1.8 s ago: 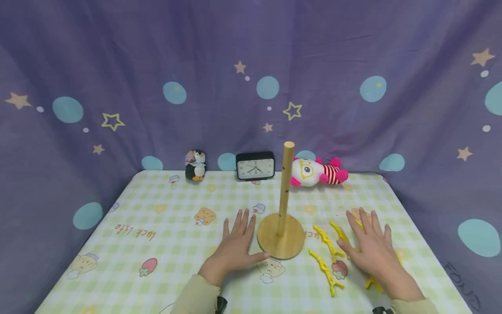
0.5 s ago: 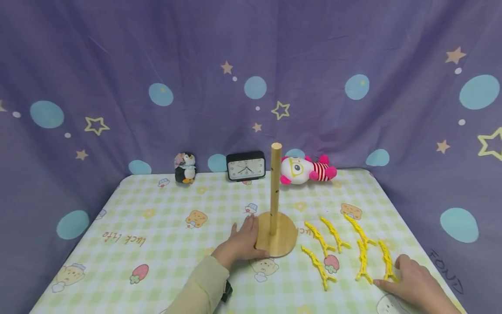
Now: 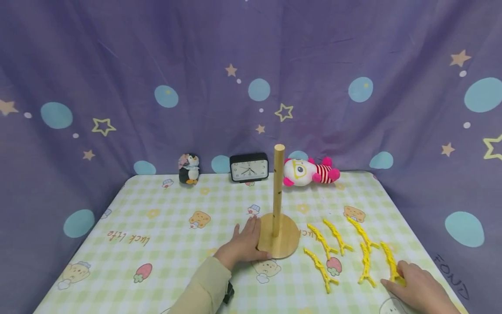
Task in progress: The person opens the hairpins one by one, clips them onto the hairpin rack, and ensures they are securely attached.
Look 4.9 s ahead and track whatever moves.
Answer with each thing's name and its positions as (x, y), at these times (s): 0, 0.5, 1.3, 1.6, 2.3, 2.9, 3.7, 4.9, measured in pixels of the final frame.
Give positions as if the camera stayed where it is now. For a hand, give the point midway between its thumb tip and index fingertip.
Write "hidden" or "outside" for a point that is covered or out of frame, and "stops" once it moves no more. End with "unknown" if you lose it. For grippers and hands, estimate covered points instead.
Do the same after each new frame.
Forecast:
yellow hair clip: (391, 260) (391, 244) (327, 224) (308, 225) (279, 228) stops
right hand: (383, 282) (391, 259) (330, 230) (312, 230) (284, 228) (284, 229) (359, 236) (363, 245)

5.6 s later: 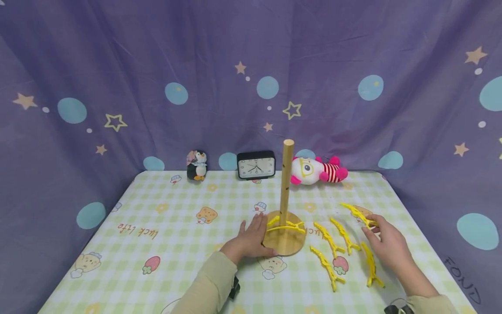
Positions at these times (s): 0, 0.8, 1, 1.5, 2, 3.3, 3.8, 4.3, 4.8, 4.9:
yellow hair clip: (359, 215) (315, 216) (307, 217) (287, 222) stops
right hand: (358, 223) (320, 220) (311, 220) (292, 221) (292, 221) (360, 258) (361, 276) (362, 281) (361, 277) (361, 274)

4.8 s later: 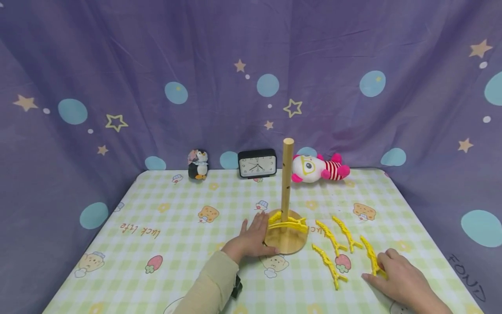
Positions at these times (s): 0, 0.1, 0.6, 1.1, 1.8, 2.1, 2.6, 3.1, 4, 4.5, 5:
yellow hair clip: (373, 256) (372, 254) (371, 244) (346, 223) (301, 217) (290, 218) stops
right hand: (364, 275) (364, 273) (369, 254) (346, 229) (306, 221) (295, 219) (291, 220) (314, 219) (338, 239) (341, 246) (345, 241)

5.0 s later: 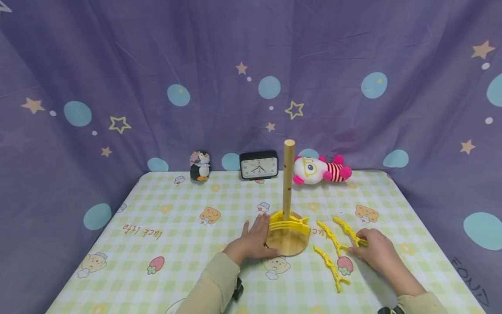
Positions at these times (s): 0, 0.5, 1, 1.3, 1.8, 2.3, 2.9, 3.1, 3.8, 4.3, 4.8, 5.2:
yellow hair clip: (348, 231) (342, 218) (329, 210) (323, 210) (307, 213) (292, 216) (289, 218) stops
right hand: (347, 243) (339, 230) (330, 218) (327, 218) (313, 219) (298, 217) (293, 219) (292, 218) (324, 227) (331, 240) (330, 248) (330, 252)

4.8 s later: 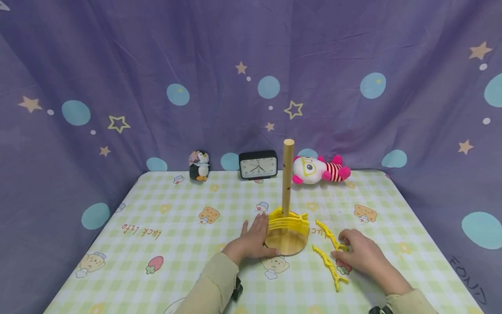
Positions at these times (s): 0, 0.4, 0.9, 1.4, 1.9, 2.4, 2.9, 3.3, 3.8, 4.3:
yellow hair clip: (330, 235) (331, 235) (334, 230) (329, 214) (312, 211) (298, 211) (289, 214) stops
right hand: (329, 248) (329, 252) (332, 243) (330, 221) (318, 217) (303, 214) (297, 214) (298, 211) (295, 212) (293, 215)

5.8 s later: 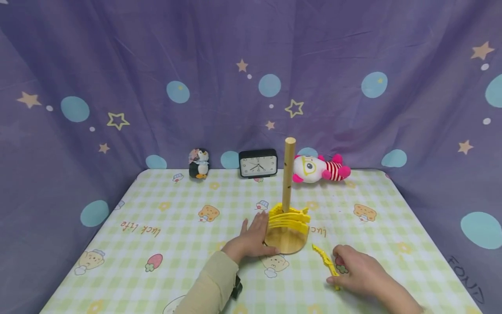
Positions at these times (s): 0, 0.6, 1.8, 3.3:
yellow hair clip: (329, 263) (329, 263) (328, 250) (290, 209)
right hand: (324, 272) (328, 285) (328, 263) (299, 207)

